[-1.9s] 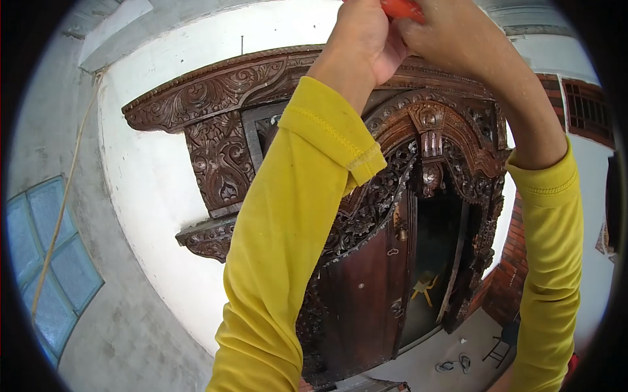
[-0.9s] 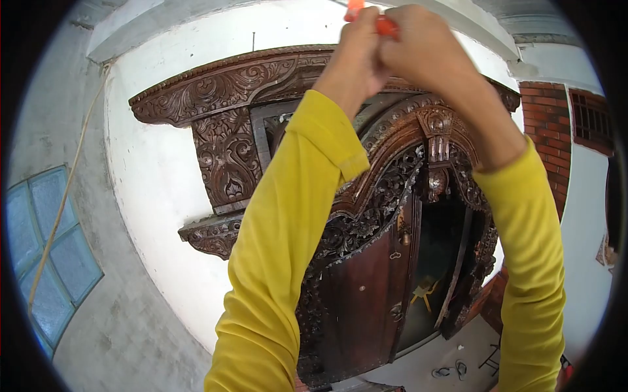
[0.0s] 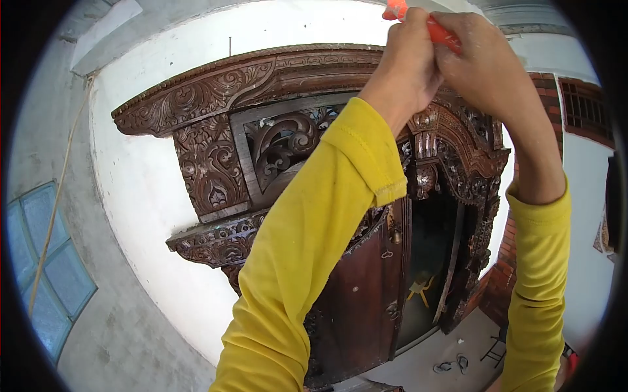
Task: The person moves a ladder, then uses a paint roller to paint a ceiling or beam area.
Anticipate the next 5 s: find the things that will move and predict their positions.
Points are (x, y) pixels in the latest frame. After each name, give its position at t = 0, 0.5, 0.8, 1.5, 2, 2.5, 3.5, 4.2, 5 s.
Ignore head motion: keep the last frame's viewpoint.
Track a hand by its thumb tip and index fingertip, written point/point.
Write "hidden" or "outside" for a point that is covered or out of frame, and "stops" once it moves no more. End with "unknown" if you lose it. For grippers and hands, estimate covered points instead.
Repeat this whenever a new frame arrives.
paint roller with orange handle: (402, 12) (372, 8) (450, 26) (426, 14) (354, 2) (432, 29) (425, 48) (345, 12) (309, 16)
left hand: (424, 7)/(452, 22) (392, 9)/(398, 14) (443, 11)/(460, 19) (452, 23)/(462, 34) (375, 7)/(384, 13) (456, 38)/(463, 45) (450, 58)/(460, 67) (366, 16)/(382, 26) (328, 21)/(348, 32)
right hand: (444, 45)/(437, 23) (402, 29)/(409, 30) (463, 41)/(462, 38) (468, 61)/(464, 49) (383, 32)/(388, 27) (468, 71)/(463, 58) (463, 94)/(458, 79) (374, 49)/(371, 39) (332, 57)/(337, 46)

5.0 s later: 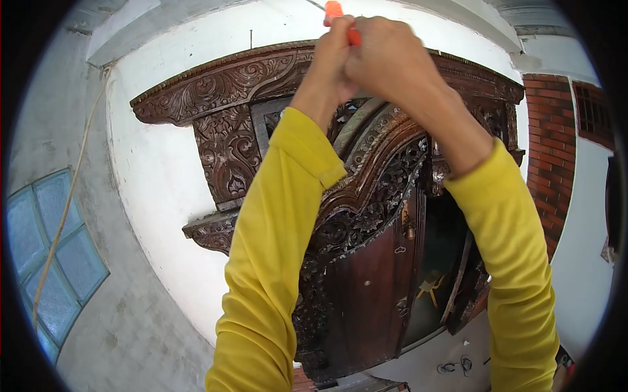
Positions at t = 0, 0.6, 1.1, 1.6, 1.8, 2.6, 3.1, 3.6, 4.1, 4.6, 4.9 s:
paint roller with orange handle: (335, 13) (407, 40) (389, 24) (393, 29) (362, 24) (399, 28) (482, 51) (485, 46) (462, 36) (469, 57) (451, 35)
left hand: (352, 18)/(370, 29) (424, 51)/(436, 63) (408, 32)/(417, 41) (409, 39)/(420, 50) (382, 33)/(393, 42) (422, 38)/(431, 45) (500, 63)/(505, 71) (503, 59)/(508, 65) (480, 45)/(484, 48) (487, 67)/(492, 72) (467, 38)/(475, 47)
right hand: (357, 52)/(361, 42) (433, 89)/(433, 66) (411, 58)/(411, 49) (419, 75)/(414, 57) (384, 60)/(383, 52) (427, 61)/(425, 52) (506, 90)/(501, 72) (508, 85)/(504, 65) (485, 66)/(483, 55) (493, 90)/(489, 76) (475, 64)/(470, 46)

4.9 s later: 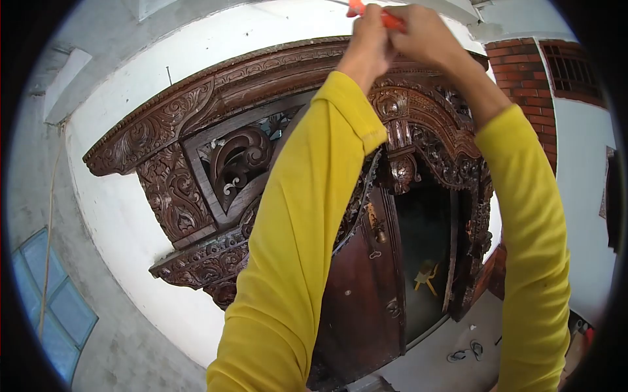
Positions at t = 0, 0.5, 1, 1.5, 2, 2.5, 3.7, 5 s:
paint roller with orange handle: (359, 9) (345, 20) (269, 28) (213, 39) (115, 106) (87, 112) (122, 102) (121, 114)
left hand: (381, 6)/(396, 15) (377, 24)/(390, 32) (292, 28)/(308, 33) (237, 35)/(259, 38) (135, 109)/(158, 110) (104, 109)/(117, 112) (141, 101)/(157, 99) (151, 129)/(167, 131)
right hand: (395, 34)/(387, 15) (394, 58)/(390, 42) (300, 56)/(303, 43) (241, 67)/(247, 57) (143, 156)/(153, 137) (93, 160)/(106, 156) (123, 139)/(137, 135) (135, 172)/(145, 143)

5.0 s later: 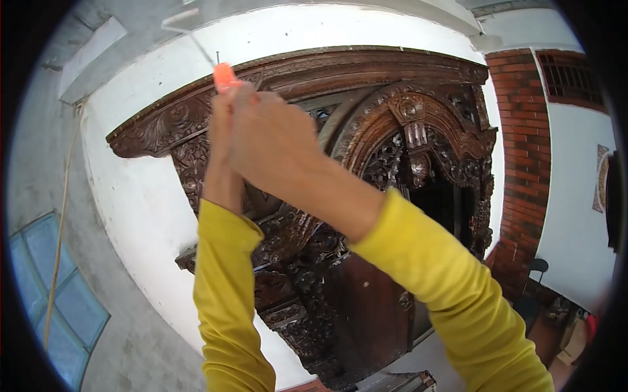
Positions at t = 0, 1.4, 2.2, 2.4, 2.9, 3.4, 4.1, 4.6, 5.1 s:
paint roller with orange handle: (220, 71) (426, 44) (443, 82) (482, 138) (526, 298) (533, 372) hidden hidden hidden
left hand: (243, 94)/(258, 100) (452, 70)/(458, 70) (437, 286)/(442, 250) (407, 359)/(409, 341) outside/(392, 387) outside outside outside outside
right hand: (240, 127)/(252, 101) (450, 70)/(444, 54) (469, 122)/(472, 102) (504, 212)/(510, 195) (491, 375)/(495, 377) outside unknown

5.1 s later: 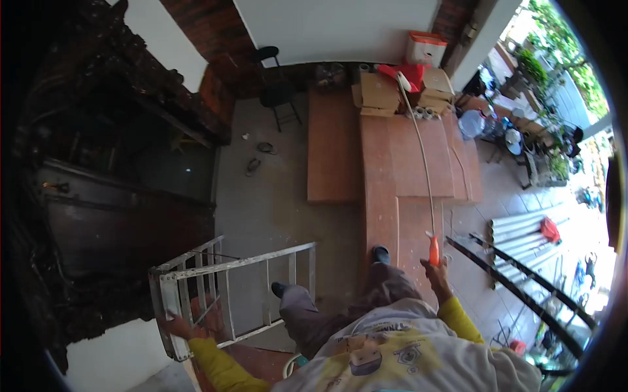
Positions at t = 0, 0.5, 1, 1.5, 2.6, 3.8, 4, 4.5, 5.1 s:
paint roller with orange handle: (427, 176) (462, 155) (436, 142) (385, 130) (418, 88) (271, 102) (264, 100) (269, 108) (296, 110)
left hand: (169, 309)/(160, 312) (302, 304)/(297, 307) (337, 287)/(338, 287) (338, 300)/(339, 301) (362, 258)/(362, 261) (283, 96)/(288, 98) (274, 98)/(279, 98) (271, 107)/(273, 105) (300, 105)/(302, 106)
right hand: (423, 261)/(429, 267) (464, 242)/(470, 247) (447, 243)/(449, 249) (429, 218)/(435, 219) (441, 168)/(448, 174) (321, 97)/(324, 96) (303, 90)/(307, 90) (276, 47)/(276, 46) (267, 53)/(267, 49)

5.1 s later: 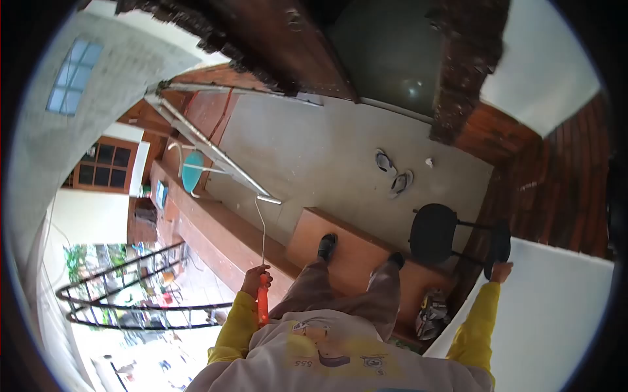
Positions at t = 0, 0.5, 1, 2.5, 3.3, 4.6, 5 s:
paint roller with orange handle: (263, 257) (236, 273) (211, 278) (221, 366) outside outside outside
black folding chair: (449, 237) (405, 230) (327, 212) (195, 263) (199, 321) (242, 384) (255, 388)
left hand: (264, 266)/(269, 267) (238, 278)/(244, 277) (214, 281)/(220, 282) (223, 362)/(225, 358) outside outside outside
right hand: (497, 260)/(506, 264) (425, 246)/(441, 232) (311, 218)/(319, 196) (144, 278)/(143, 273) (150, 341)/(149, 338) outside outside

